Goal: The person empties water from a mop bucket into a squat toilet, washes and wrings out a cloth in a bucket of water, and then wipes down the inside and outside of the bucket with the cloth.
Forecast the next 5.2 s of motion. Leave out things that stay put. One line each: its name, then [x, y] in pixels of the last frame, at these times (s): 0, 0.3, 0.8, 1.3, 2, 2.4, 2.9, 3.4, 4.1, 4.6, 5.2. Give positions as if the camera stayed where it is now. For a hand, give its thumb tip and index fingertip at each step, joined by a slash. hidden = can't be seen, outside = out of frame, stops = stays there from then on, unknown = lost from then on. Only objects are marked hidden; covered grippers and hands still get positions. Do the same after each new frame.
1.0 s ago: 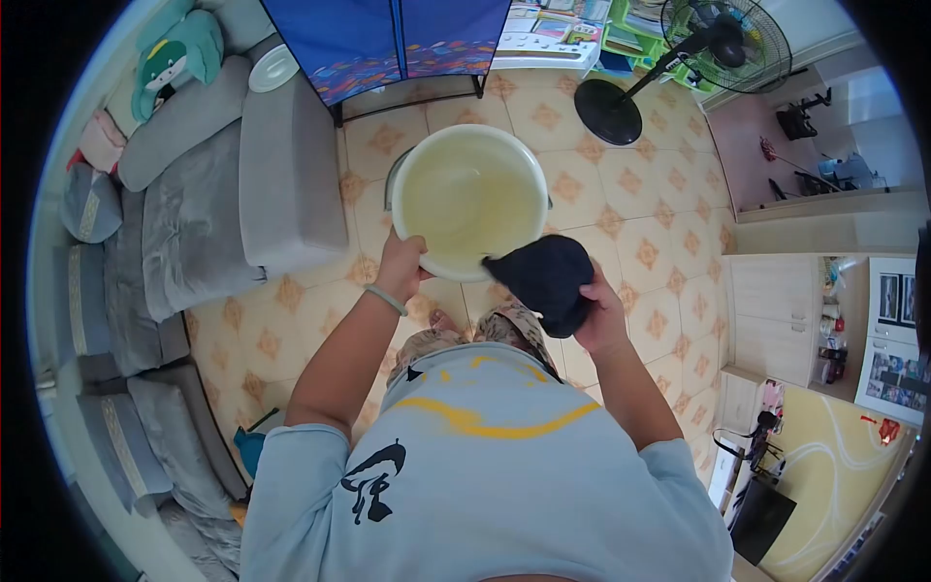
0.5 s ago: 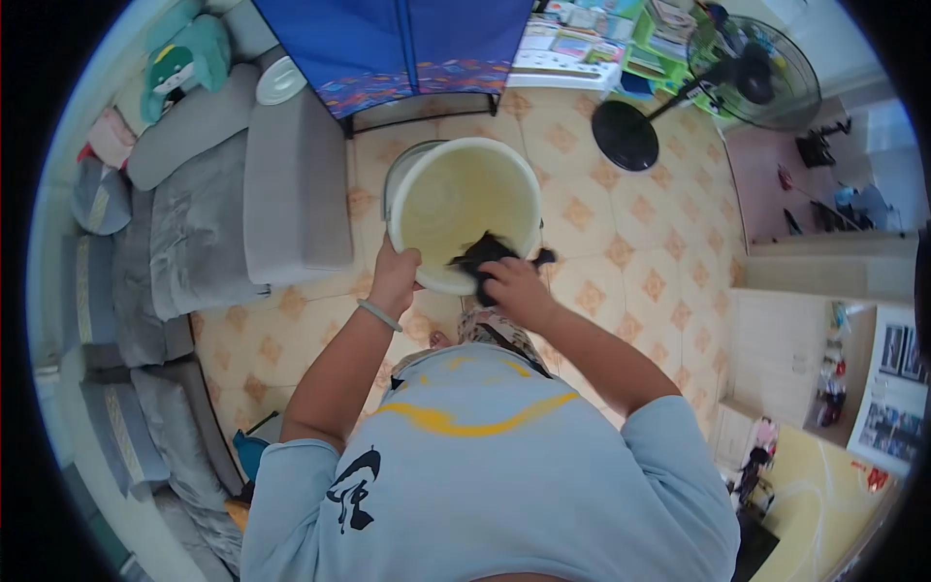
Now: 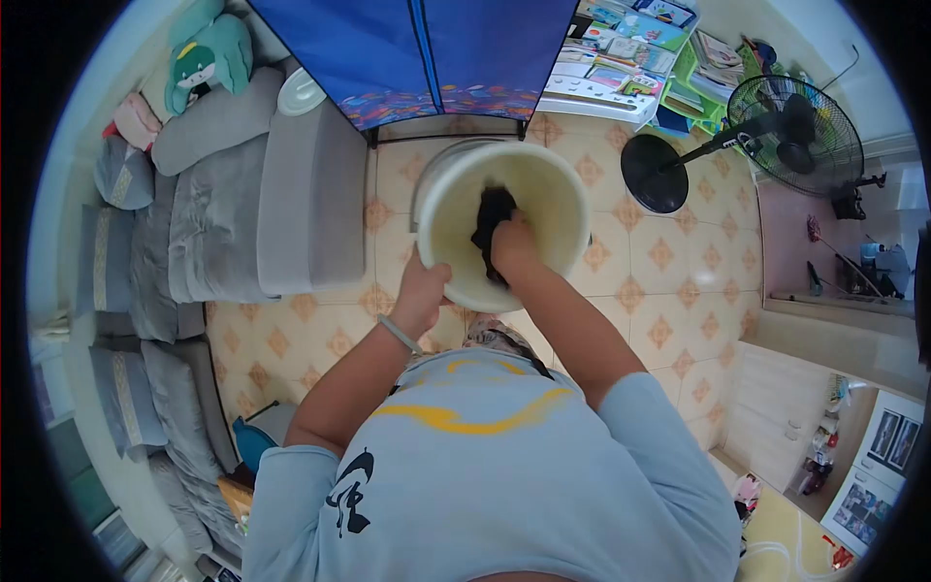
pale plastic bucket: [502, 226] [536, 234] [478, 199] [423, 178] [354, 125] [373, 111] [366, 112] [401, 120] [509, 173] [571, 208] [590, 154]
black cloth: [493, 226] [509, 201] [448, 234] [385, 117] [377, 156] [359, 138] [359, 100] [391, 136] [486, 201] [551, 225] [584, 162]
round white bucket lid: [301, 92] [301, 92] [301, 92] [301, 92] [301, 92] [301, 92] [301, 92] [304, 87] [295, 119] [381, 144] [491, 137]
left hand: [448, 274]/[444, 242] [480, 270]/[482, 238] [402, 207]/[412, 185] [348, 180]/[359, 155] [320, 144]/[322, 139] [324, 128]/[331, 134] [297, 119]/[292, 117] [291, 104]/[289, 114] [287, 131]/[288, 129] [356, 143]/[357, 143] [469, 130]/[462, 128]
right hand: [497, 238]/[504, 230] [529, 179]/[543, 176] [452, 219]/[444, 212] [392, 125]/[392, 95] [387, 168]/[375, 151] [369, 136]/[361, 129] [371, 89]/[365, 86] [400, 135]/[399, 124] [490, 207]/[497, 197] [557, 230]/[558, 221] [592, 166]/[589, 163]

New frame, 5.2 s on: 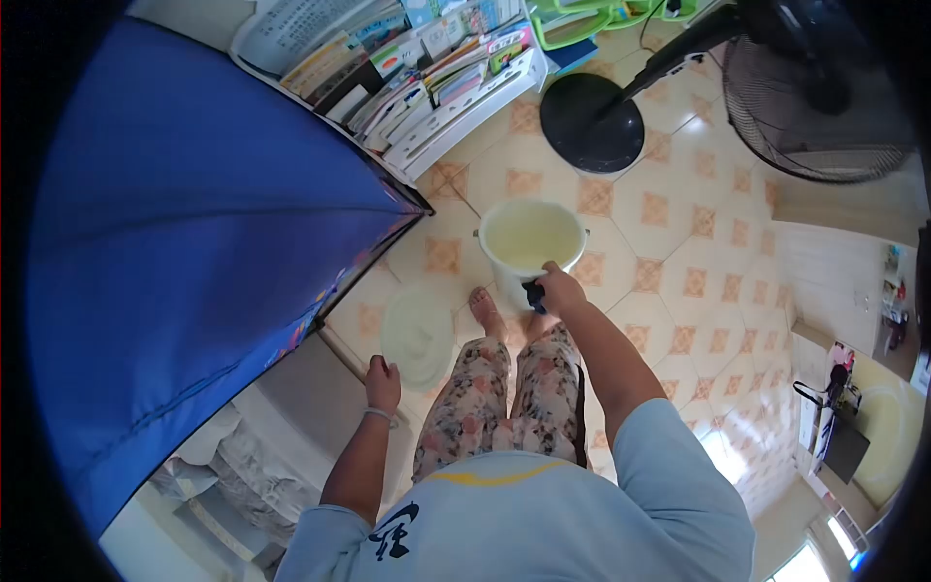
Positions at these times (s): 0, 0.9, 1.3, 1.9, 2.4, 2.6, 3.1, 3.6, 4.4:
pale plastic bucket: [531, 247] [457, 186] [452, 181] [452, 181] [452, 181] [452, 181] [452, 181] [452, 181] hidden
black cloth: [534, 295] [480, 218] [532, 241] [539, 245] [545, 246] [554, 250] [630, 358] [703, 405] [819, 338]
round white bucket lid: [417, 338] [443, 223] [463, 187] [454, 178] [454, 179] [454, 179] [454, 179] [454, 179] hidden
left hand: [394, 366]/[386, 368] [443, 264]/[436, 261] [464, 219]/[465, 208] [463, 212]/[468, 188] [457, 212]/[464, 189] [461, 212]/[462, 187] [599, 330]/[620, 332] unknown
right hand: [547, 296]/[540, 288] [492, 221]/[483, 218] [547, 251]/[539, 240] [556, 257]/[548, 245] [561, 256]/[557, 244] [570, 260]/[571, 251] [641, 375]/[645, 360] [709, 416]/[712, 406] [820, 355]/[820, 351]

